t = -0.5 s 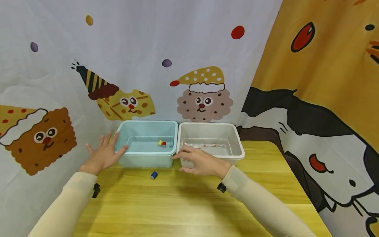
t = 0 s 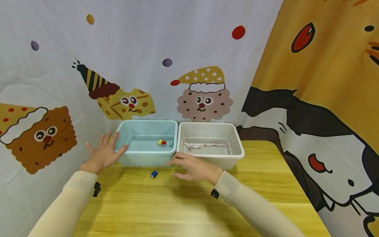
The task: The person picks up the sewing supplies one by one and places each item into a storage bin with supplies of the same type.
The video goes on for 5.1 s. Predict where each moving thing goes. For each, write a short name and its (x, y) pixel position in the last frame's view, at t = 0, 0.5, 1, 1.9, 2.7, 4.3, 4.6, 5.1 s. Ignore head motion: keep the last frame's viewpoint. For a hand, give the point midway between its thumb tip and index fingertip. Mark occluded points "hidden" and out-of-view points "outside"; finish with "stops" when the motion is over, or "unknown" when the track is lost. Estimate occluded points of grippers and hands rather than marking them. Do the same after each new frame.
small blue thread spool: (154, 174) (154, 174) (154, 174) (154, 175) (153, 182) (152, 179) (151, 178) (148, 176)
right hand: (170, 171) (166, 174) (162, 177) (154, 179) (151, 185) (150, 182) (149, 181) (145, 178)

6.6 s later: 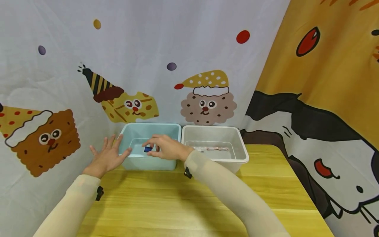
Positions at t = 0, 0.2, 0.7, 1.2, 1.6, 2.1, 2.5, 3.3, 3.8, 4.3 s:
small blue thread spool: (148, 149) (149, 146) (151, 137) (153, 128) (151, 126) (158, 145) stops
right hand: (145, 152) (146, 148) (148, 139) (151, 130) (150, 128) (153, 126) (158, 128) (172, 134) (184, 140) unknown

